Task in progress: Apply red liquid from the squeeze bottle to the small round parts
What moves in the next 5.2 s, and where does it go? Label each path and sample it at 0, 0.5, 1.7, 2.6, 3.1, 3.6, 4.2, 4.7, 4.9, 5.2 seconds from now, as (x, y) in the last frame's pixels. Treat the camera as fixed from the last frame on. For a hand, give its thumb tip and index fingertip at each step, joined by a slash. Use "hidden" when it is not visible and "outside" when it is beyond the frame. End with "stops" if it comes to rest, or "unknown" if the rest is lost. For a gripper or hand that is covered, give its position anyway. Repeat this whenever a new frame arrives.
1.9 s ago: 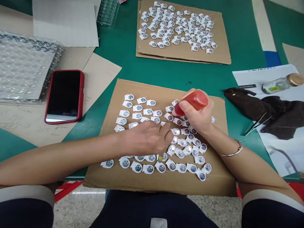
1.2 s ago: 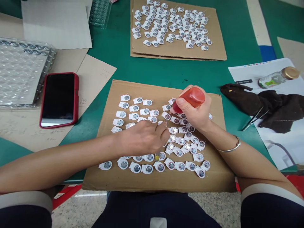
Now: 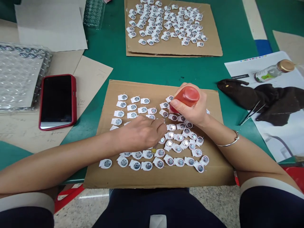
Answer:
red squeeze bottle: (185, 99) (192, 108) (194, 113) (193, 115) (193, 115) (192, 115) (189, 115) (242, 85) (257, 70) (228, 84)
thin metal tweezers with yellow end: (158, 137) (155, 113) (153, 111) (152, 109) (152, 110) (152, 109) (152, 109) (145, 96) (147, 79) (164, 104)
left hand: (156, 127)/(158, 130) (161, 117)/(163, 119) (159, 116)/(162, 116) (160, 116)/(162, 116) (160, 116)/(162, 116) (160, 117)/(162, 117) (160, 117)/(162, 117) (162, 107)/(162, 105) (167, 91)/(165, 89) (174, 108)/(176, 107)
right hand: (168, 105)/(177, 101) (175, 114)/(183, 103) (179, 115)/(185, 107) (179, 117)/(184, 109) (179, 117)/(184, 109) (178, 117)/(182, 109) (175, 118)/(180, 110) (261, 72)/(232, 77) (264, 59)/(240, 64) (229, 73)/(222, 78)

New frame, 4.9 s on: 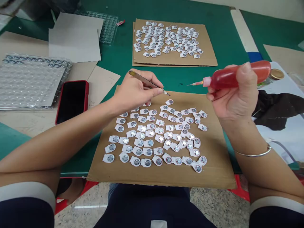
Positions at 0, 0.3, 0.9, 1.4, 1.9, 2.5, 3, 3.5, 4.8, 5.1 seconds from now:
red squeeze bottle: (237, 75) (217, 87) (216, 89) (212, 89) (193, 96) (189, 98) (189, 98) (190, 97) (193, 100) (195, 101)
thin metal tweezers with yellow end: (149, 83) (163, 105) (162, 112) (163, 113) (169, 129) (170, 130) (170, 130) (170, 130) (170, 127) (166, 122)
left hand: (164, 93)/(163, 91) (172, 108)/(174, 108) (168, 113)/(171, 112) (168, 113)/(170, 112) (166, 121)/(168, 123) (169, 123)/(170, 124) (168, 123)/(170, 124) (167, 123)/(170, 124) (166, 121)/(168, 123) (156, 121)/(164, 121)
right hand: (241, 67)/(224, 71) (216, 78)/(212, 82) (215, 82)/(209, 87) (212, 81)/(206, 87) (181, 96)/(186, 94) (177, 97)/(184, 96) (178, 97)/(185, 95) (179, 95)/(186, 94) (178, 101)/(187, 97) (181, 102)/(189, 98)

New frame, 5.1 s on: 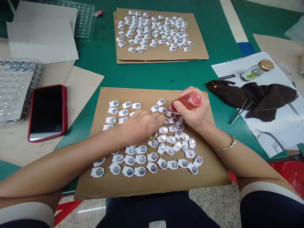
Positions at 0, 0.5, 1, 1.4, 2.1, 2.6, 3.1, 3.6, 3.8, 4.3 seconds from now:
red squeeze bottle: (188, 102) (188, 104) (188, 103) (188, 103) (187, 104) (186, 104) (185, 105) (215, 69) (195, 72) (183, 83)
thin metal tweezers with yellow end: (159, 126) (158, 126) (157, 125) (153, 122) (152, 119) (151, 118) (151, 117) (145, 105) (144, 116) (146, 122)
left hand: (148, 126)/(156, 125) (148, 125)/(156, 125) (150, 124)/(157, 124) (155, 121)/(160, 121) (155, 118)/(160, 119) (154, 117)/(159, 119) (155, 117)/(159, 118) (155, 106)/(157, 107) (149, 114)/(152, 112) (148, 120)/(153, 117)
right hand: (172, 104)/(181, 99) (172, 105)/(181, 100) (173, 105)/(181, 100) (173, 105)/(180, 102) (174, 104)/(181, 101) (173, 105)/(179, 103) (172, 106)/(178, 103) (219, 52)/(210, 65) (193, 57)/(187, 72) (176, 75)/(179, 80)

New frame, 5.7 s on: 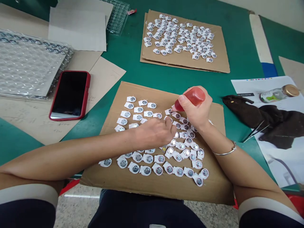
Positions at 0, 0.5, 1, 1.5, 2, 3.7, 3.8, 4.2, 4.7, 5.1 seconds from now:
red squeeze bottle: (190, 99) (191, 99) (191, 97) (193, 98) (194, 100) hidden (207, 105) (200, 105) (198, 106) (197, 106)
thin metal tweezers with yellow end: (168, 133) (167, 133) (167, 132) (167, 131) (166, 131) (159, 118) stops
left hand: (167, 128)/(166, 129) (166, 127)/(166, 129) (165, 127)/(166, 128) (166, 126)/(166, 129) (165, 125)/(166, 127) (165, 118)/(167, 121) stops

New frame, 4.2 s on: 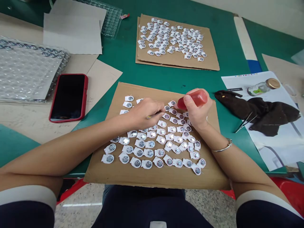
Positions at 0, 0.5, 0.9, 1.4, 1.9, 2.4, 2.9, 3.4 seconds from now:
red squeeze bottle: (193, 100) (192, 101) (191, 101) (190, 102) (189, 102) (189, 102) (195, 98) (226, 90)
thin metal tweezers with yellow end: (155, 114) (155, 114) (155, 113) (155, 112) (154, 110) (154, 110) (154, 109) (130, 81)
left hand: (162, 114)/(164, 116) (162, 114)/(164, 116) (162, 113)/(163, 115) (162, 113)/(164, 114) (162, 111)/(163, 113) (163, 111)/(163, 113) (162, 111)/(164, 113) (150, 89)/(147, 86)
right hand: (184, 97)/(188, 96) (183, 98)/(187, 96) (182, 99)/(186, 97) (180, 100)/(185, 98) (180, 100)/(185, 98) (180, 100)/(184, 97) (194, 92)/(191, 95) (245, 79)/(224, 86)

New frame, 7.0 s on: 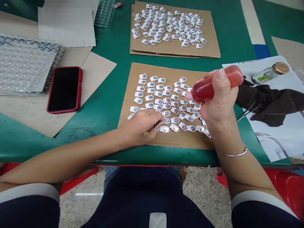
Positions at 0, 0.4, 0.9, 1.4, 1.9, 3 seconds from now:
red squeeze bottle: (215, 85) (190, 95) (183, 100) (183, 99) (183, 98) (186, 98)
thin metal tweezers with yellow end: (154, 127) (160, 134) (163, 139) stops
left hand: (162, 124)/(163, 123) (161, 128)/(162, 130) (166, 131)/(164, 133) (166, 131)/(164, 132) (165, 131)/(164, 132) (164, 130)/(164, 131)
right hand: (219, 71)/(207, 81) (181, 91)/(182, 92) (169, 100)/(176, 99) (169, 100)/(176, 98) (171, 97)/(179, 95) (172, 98)/(181, 95)

